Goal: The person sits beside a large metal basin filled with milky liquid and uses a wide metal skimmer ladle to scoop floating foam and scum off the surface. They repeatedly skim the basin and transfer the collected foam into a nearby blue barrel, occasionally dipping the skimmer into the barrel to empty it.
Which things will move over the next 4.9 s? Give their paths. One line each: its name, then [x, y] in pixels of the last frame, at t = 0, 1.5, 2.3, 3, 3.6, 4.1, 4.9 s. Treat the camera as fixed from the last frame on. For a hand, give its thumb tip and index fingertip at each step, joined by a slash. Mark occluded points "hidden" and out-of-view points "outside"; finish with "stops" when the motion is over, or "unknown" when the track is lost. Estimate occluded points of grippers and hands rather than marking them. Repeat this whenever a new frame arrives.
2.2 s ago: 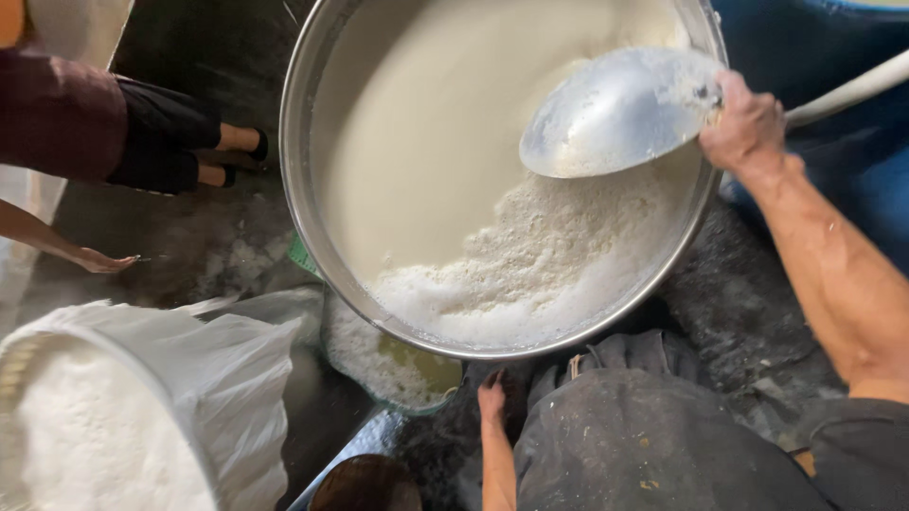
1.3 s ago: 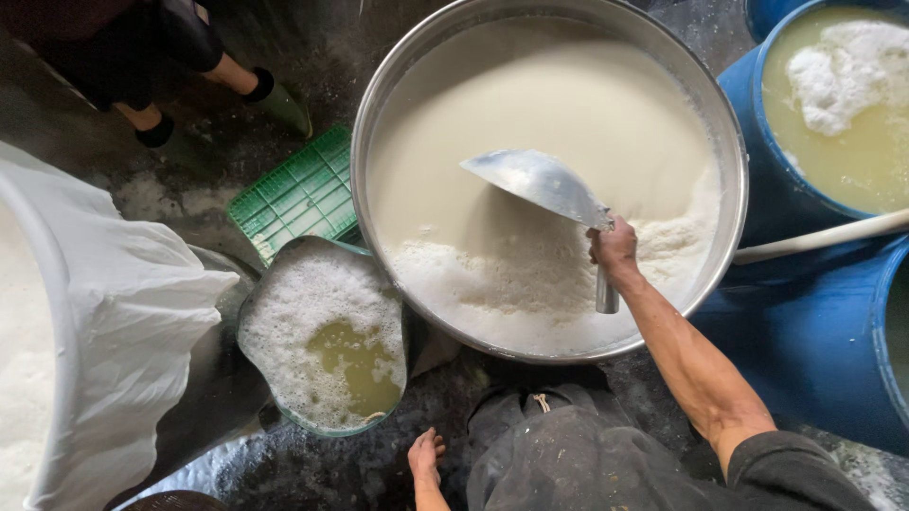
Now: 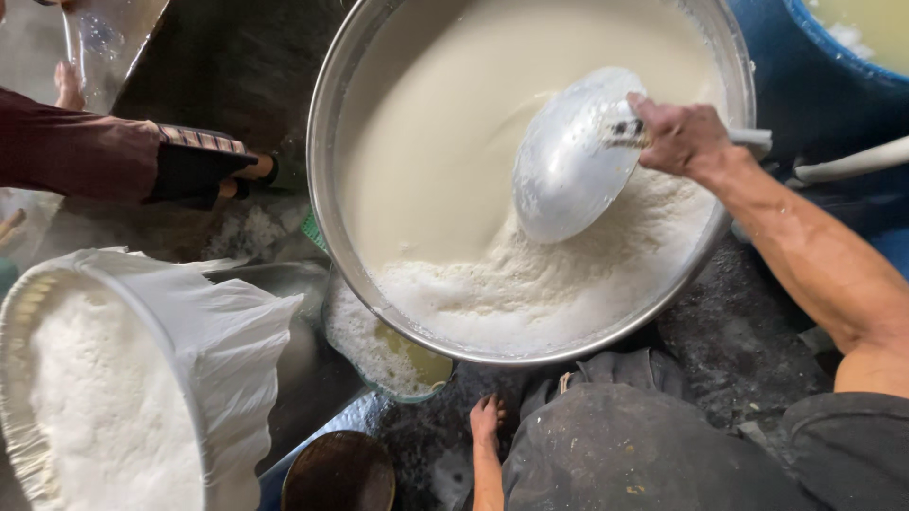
wide metal skimmer ladle: [578, 153] [534, 160] [459, 243] [549, 171] [615, 117] [619, 167] [486, 170]
left hand: [496, 385]/[500, 384] [454, 401]/[461, 400] [459, 400]/[466, 397] [498, 386]/[504, 385] [506, 384]/[508, 385] [477, 371]/[483, 368] [455, 388]/[463, 387]
right hand: [645, 138]/[633, 97] [587, 215]/[590, 210] [509, 235]/[513, 199] [613, 155]/[595, 116] [687, 110]/[694, 87] [692, 195]/[703, 165] [543, 202]/[548, 188]

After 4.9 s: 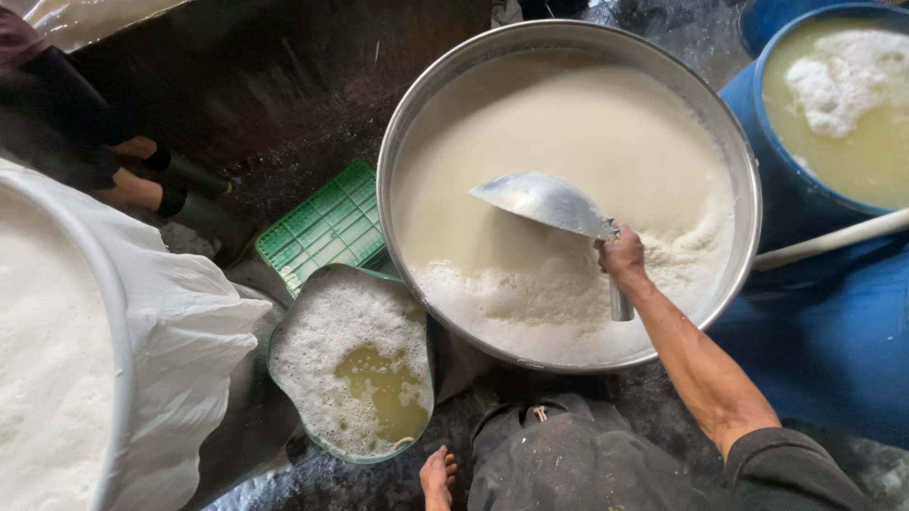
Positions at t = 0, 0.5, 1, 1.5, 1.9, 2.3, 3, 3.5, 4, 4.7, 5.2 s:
wide metal skimmer ladle: [550, 203] [521, 255] [579, 242] [630, 182] [664, 176] [662, 209] [576, 213] [501, 224] [534, 268] [606, 201] [659, 193]
left hand: [445, 435]/[448, 436] [455, 435]/[457, 436] [490, 422]/[492, 423] [528, 420]/[525, 422] [527, 419]/[517, 421] [510, 412]/[510, 409] [453, 437]/[455, 439] [455, 443]/[459, 443] [482, 429]/[484, 430] [535, 429]/[529, 434] [536, 419]/[526, 422]
right hand: [600, 236]/[601, 228] [580, 253]/[581, 225] [635, 237]/[620, 206] [676, 177]/[663, 149] [711, 180]/[718, 169] [720, 228]/[719, 213] [632, 248]/[629, 236] [566, 239]/[563, 219] [587, 251]/[573, 222] [655, 192]/[637, 162] [711, 197]/[718, 170]

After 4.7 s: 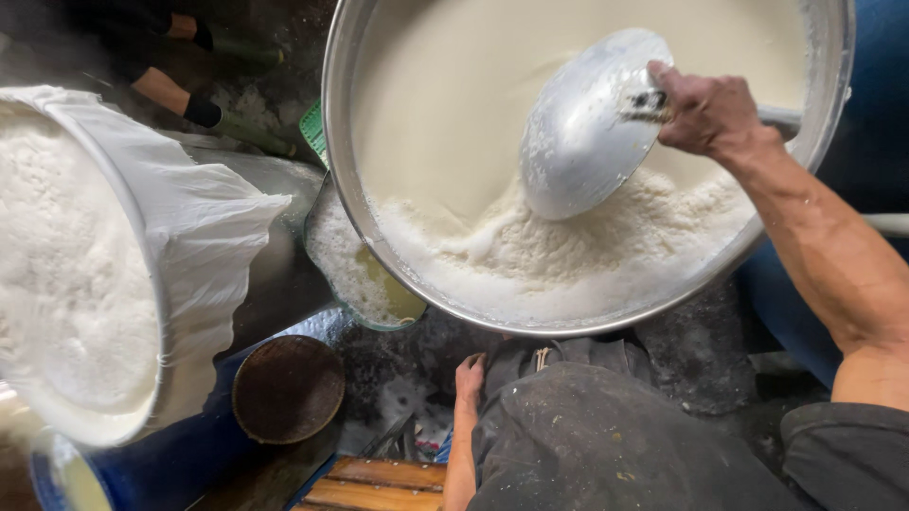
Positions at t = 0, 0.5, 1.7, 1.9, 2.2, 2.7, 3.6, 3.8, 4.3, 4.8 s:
wide metal skimmer ladle: [596, 124] [678, 115] [603, 208] [578, 218] [567, 251] [603, 277] outside [825, 432] outside outside
left hand: [486, 348]/[486, 347] [491, 339]/[487, 337] [457, 350]/[462, 350] [452, 346]/[457, 346] [457, 343]/[462, 342] [491, 381]/[496, 381] [520, 356]/[517, 346] [546, 333]/[544, 325] [653, 428]/[662, 411] [884, 385]/[879, 357]
right hand: [672, 113]/[655, 62] [758, 127]/[785, 83] [655, 272]/[658, 260] [639, 275]/[639, 267] [636, 283]/[648, 258] [698, 292]/[701, 263] [841, 452]/[834, 454] [729, 439]/[734, 450] outside outside

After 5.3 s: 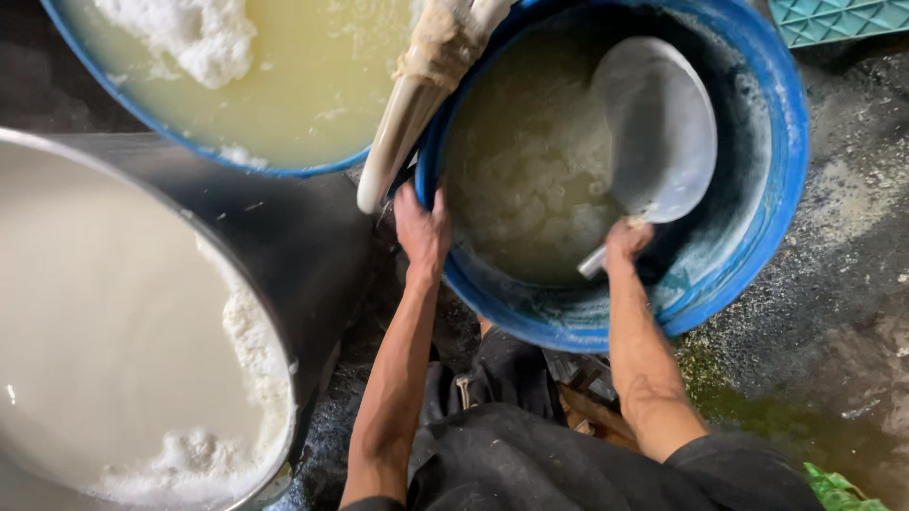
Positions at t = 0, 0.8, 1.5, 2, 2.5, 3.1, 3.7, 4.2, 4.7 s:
wide metal skimmer ladle: [655, 132] [523, 144] [626, 127] [407, 170] [200, 318] [172, 334] [156, 326] [135, 295] [110, 148]
left hand: [443, 182]/[417, 178] [441, 192]/[417, 194] [438, 187]/[436, 177] [324, 419]/[340, 417] [171, 474]/[193, 461] [187, 468]/[208, 462] [180, 478]/[208, 466] [153, 498]/[186, 474] [321, 416]/[339, 408]
right hand: [623, 212]/[629, 211] [515, 229]/[525, 231] [643, 243]/[658, 241] [492, 262]/[502, 262] [304, 359]/[304, 354] [257, 369]/[258, 362] [244, 356]/[240, 351] [242, 330]/[240, 332] [277, 243]/[284, 224]

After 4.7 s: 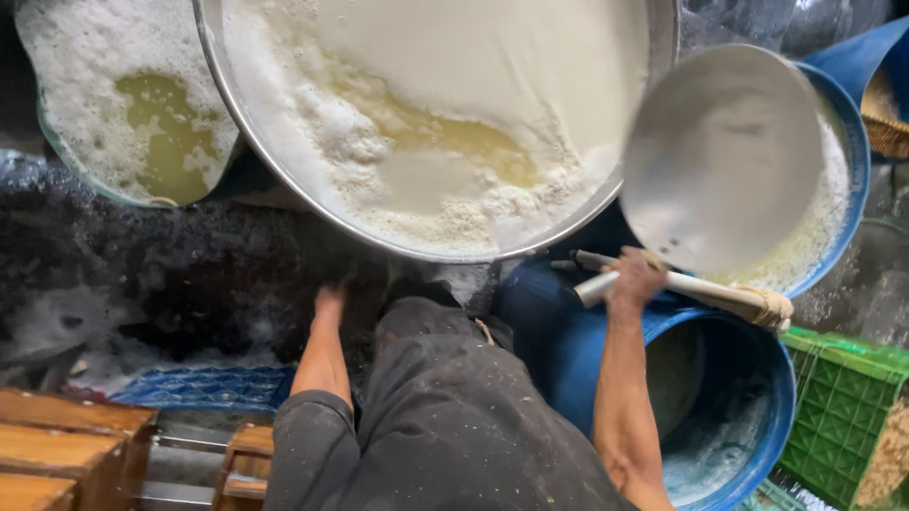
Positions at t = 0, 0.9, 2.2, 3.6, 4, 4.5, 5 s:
wide metal skimmer ladle: [721, 160] [536, 27] [434, 180] [557, 122] [498, 158] [446, 177] outside
left hand: [350, 261]/[345, 272] [136, 349]/[203, 353] outside/[87, 210] [262, 262]/[262, 263] [252, 228]/[257, 229] [241, 227]/[248, 229] [245, 293]/[251, 291]
right hand: [631, 244]/[649, 250] [497, 130]/[492, 137] [483, 215]/[514, 197] [594, 148]/[631, 145] [535, 193]/[566, 192] [495, 210]/[506, 201] outside/[447, 8]

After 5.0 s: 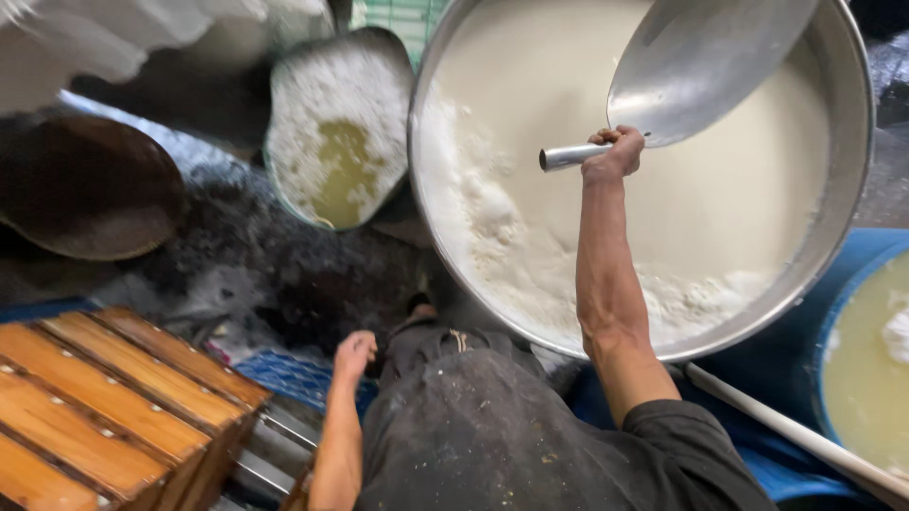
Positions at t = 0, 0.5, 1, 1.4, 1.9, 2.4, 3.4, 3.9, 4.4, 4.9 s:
wide metal skimmer ladle: [703, 60] [579, 65] [539, 187] [582, 263] [791, 192] [773, 175] [602, 280] [607, 178] [630, 35] [547, 119]
left hand: [375, 328]/[379, 327] [364, 329]/[370, 330] [369, 225]/[373, 227] [385, 255]/[389, 257] [397, 293]/[397, 292] [401, 356]/[402, 359] [383, 291]/[386, 294] [393, 310]/[396, 310] [371, 347]/[377, 350] [346, 254]/[353, 254]
right hand: [622, 125]/[623, 132] [572, 143]/[568, 148] [578, 237]/[581, 236] [626, 314]/[663, 299] [840, 241]/[897, 222] [812, 203]/[867, 193] [642, 328]/[677, 326] [619, 243]/[613, 254] [593, 116]/[589, 116] [564, 185]/[562, 187]

